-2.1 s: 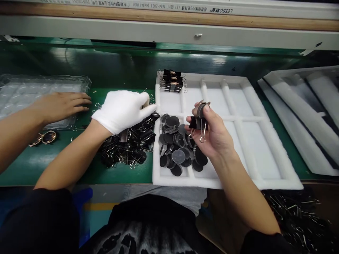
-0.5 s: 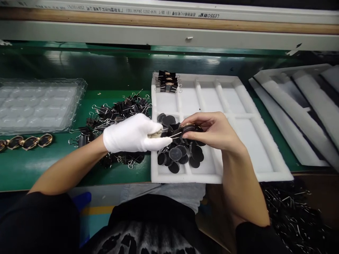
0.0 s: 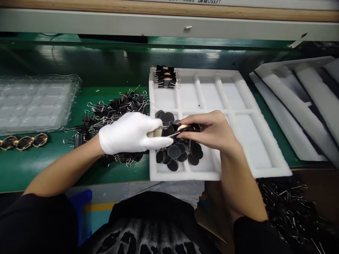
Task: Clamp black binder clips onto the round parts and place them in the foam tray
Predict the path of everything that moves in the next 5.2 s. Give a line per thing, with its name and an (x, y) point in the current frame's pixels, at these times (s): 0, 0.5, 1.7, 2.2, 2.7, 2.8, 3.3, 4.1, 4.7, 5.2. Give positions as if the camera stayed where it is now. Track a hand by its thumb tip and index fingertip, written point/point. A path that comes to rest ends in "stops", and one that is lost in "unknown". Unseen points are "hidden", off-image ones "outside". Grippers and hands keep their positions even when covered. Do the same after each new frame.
gold round part with black pad: (184, 128) (172, 96) (166, 90) stops
black binder clip: (171, 131) (163, 98) (159, 90) stops
gold round part: (40, 140) (40, 140) (40, 140) (40, 140) (44, 145) (42, 144) (140, 126) (162, 125) (175, 118) (172, 132)
black round pad: hidden hidden hidden hidden (180, 125) (179, 128) (170, 129) (164, 128) (176, 120) (174, 135)
left hand: (168, 137)/(149, 138) (169, 97)/(161, 100) (111, 92)/(111, 82) (43, 144)/(26, 136) (51, 149)/(45, 135) (48, 147)/(37, 132) (142, 132)/(146, 113) (162, 131)/(157, 127) (141, 129)/(131, 128) (156, 118)/(131, 125)
right hand: (176, 135)/(175, 128) (188, 109)/(197, 87) (186, 127)/(181, 125) unknown

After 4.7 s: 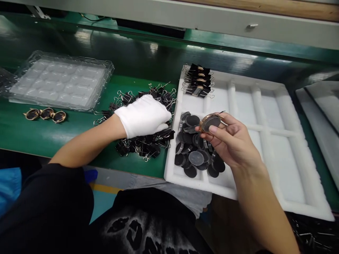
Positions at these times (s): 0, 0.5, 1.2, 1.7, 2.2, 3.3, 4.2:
gold round part: (211, 123) (208, 137) (207, 141) (219, 123) (220, 125) (208, 136) (207, 134)
black round pad: (212, 124) (210, 140) (207, 143) (219, 125) (220, 127) (209, 138) (208, 135)
black binder clip: hidden (198, 127) (195, 132) (204, 129) (209, 132) hidden hidden
black binder clip: hidden hidden hidden hidden hidden (198, 123) (189, 129)
left hand: (166, 125)/(156, 123) (194, 118)/(168, 120) (198, 144)/(166, 136) (193, 136)/(170, 135) (196, 136)/(171, 138) (191, 125)/(165, 128) (199, 141)/(168, 133)
right hand: (206, 125)/(209, 120) (203, 146)/(207, 135) (197, 150)/(202, 140) (214, 128)/(219, 120) (214, 133)/(217, 121) (204, 141)/(198, 135) (202, 140)/(198, 138)

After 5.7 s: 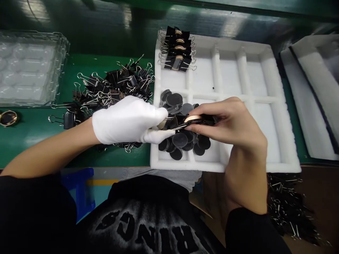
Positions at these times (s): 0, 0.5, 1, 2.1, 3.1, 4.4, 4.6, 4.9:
gold round part: (193, 119) (187, 109) (185, 98) (177, 71) stops
black round pad: (194, 123) (186, 117) (185, 103) hidden hidden hidden hidden hidden
black binder clip: (208, 120) (204, 110) (199, 98) (184, 72) stops
black binder clip: (178, 123) (172, 110) (171, 97) (169, 70) stops
gold round part: (8, 118) (8, 118) (8, 118) hidden outside (166, 110) (170, 106) (174, 110)
black round pad: hidden hidden hidden hidden (183, 110) (170, 113) (171, 109) (175, 113)
left hand: (172, 134)/(152, 126) (177, 104)/(159, 129) (174, 106)/(163, 118) (168, 72)/(159, 57) (24, 122)/(5, 118) (178, 121)/(170, 99) (174, 121)/(174, 88) (169, 107)/(162, 110)
right hand: (187, 127)/(183, 127) (185, 116)/(198, 81) (178, 109)/(185, 97) (189, 107)/(184, 104) (186, 111)/(184, 103) (165, 120)/(167, 103) (167, 120)/(174, 106) (169, 119)/(173, 109)

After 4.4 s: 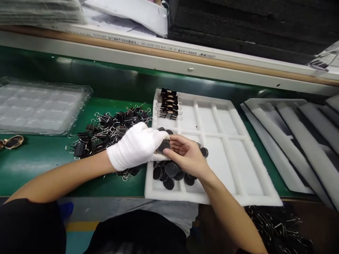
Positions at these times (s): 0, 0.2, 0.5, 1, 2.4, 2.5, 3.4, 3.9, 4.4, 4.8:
gold round part: (162, 145) (164, 142) (168, 145) (170, 142) (170, 157) (167, 159) (176, 142) (184, 130) (191, 129) (198, 128)
black round pad: (165, 147) (165, 144) (168, 147) (171, 143) (170, 160) (167, 161) (178, 144) (186, 131) (193, 131) (202, 129)
black binder clip: hidden hidden hidden hidden (165, 142) (163, 144) (163, 132) (174, 134) (184, 135) (197, 137)
left hand: (170, 153)/(164, 136) (168, 153)/(167, 129) (163, 143)/(159, 144) (134, 143)/(121, 141) (166, 147)/(146, 151) (164, 148)/(136, 148) (161, 136)/(137, 141) (170, 140)/(149, 146) (160, 138)/(143, 145) (139, 150)/(124, 151)
right hand: (160, 152)/(162, 139) (162, 152)/(167, 141) (164, 152)/(167, 144) (168, 145)/(171, 141) (167, 163)/(166, 157) (165, 163)/(164, 156) (176, 145)/(175, 140) (183, 132)/(181, 130) (194, 126)/(189, 127) (202, 124)/(198, 128)

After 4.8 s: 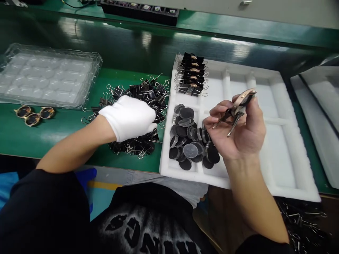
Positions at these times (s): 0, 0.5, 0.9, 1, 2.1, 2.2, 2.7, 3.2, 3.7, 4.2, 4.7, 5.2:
gold round part: (244, 99) (200, 124) (199, 134) (200, 133) (213, 116) (210, 121) (207, 131) (205, 135) (204, 127) (204, 117) (201, 119) (198, 90)
black round pad: (246, 102) (201, 126) (200, 136) (201, 136) (214, 117) (211, 123) (208, 134) (207, 137) (207, 128) (207, 119) (203, 122) hidden
black binder clip: (235, 113) hidden hidden hidden hidden hidden (219, 133) (217, 138) (218, 128) (219, 117) (214, 121) (205, 93)
black binder clip: hidden (177, 115) (181, 114) (181, 114) (194, 110) (195, 118) (195, 132) (194, 134) (195, 129) (192, 114) (191, 118) (193, 86)
left hand: (154, 127)/(138, 127) (173, 114)/(149, 118) (185, 126)/(162, 121) (186, 131)/(167, 124) (185, 112)/(164, 117) (185, 118)/(165, 122) (191, 141)/(169, 137) (190, 143)/(171, 141) (198, 121)/(178, 145) (189, 119)/(169, 126) (188, 124)/(177, 127) (194, 88)/(183, 86)
right hand: (249, 94)/(238, 100) (197, 126)/(197, 119) (195, 139)/(196, 131) (195, 139)/(195, 131) (199, 122)/(207, 117) (195, 129)/(203, 120) (197, 140)/(200, 138) (197, 142)/(206, 147) (210, 120)/(202, 113) (199, 123)/(204, 101) (194, 128)/(202, 117) (231, 101)/(227, 92)

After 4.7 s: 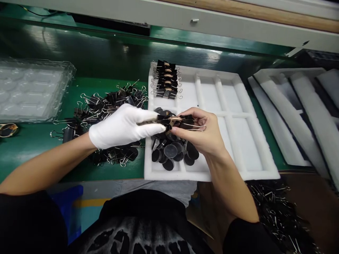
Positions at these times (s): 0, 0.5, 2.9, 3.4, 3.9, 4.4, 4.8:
gold round part: (175, 121) (172, 94) (167, 100) stops
black binder clip: (186, 122) (178, 97) (173, 101) stops
black binder clip: (164, 121) (166, 92) (160, 100) stops
gold round part: hidden hidden (159, 121) (172, 120) (175, 119) (170, 133) (162, 140)
black round pad: hidden hidden (175, 119) (172, 121) (177, 119) (171, 136) (164, 142)
black binder clip: hidden hidden hidden hidden hidden (143, 118) (160, 124)
left hand: (162, 128)/(154, 131) (166, 93)/(158, 92) (141, 106)/(136, 112) (152, 109)/(143, 95) (116, 122)/(100, 113) (141, 114)/(120, 122) (159, 128)/(130, 134)
right hand: (168, 130)/(175, 120) (199, 103)/(196, 95) (177, 118)/(177, 115) (171, 120)/(174, 110) (173, 116)/(177, 111) (167, 135)/(168, 132) (159, 145)/(161, 140)

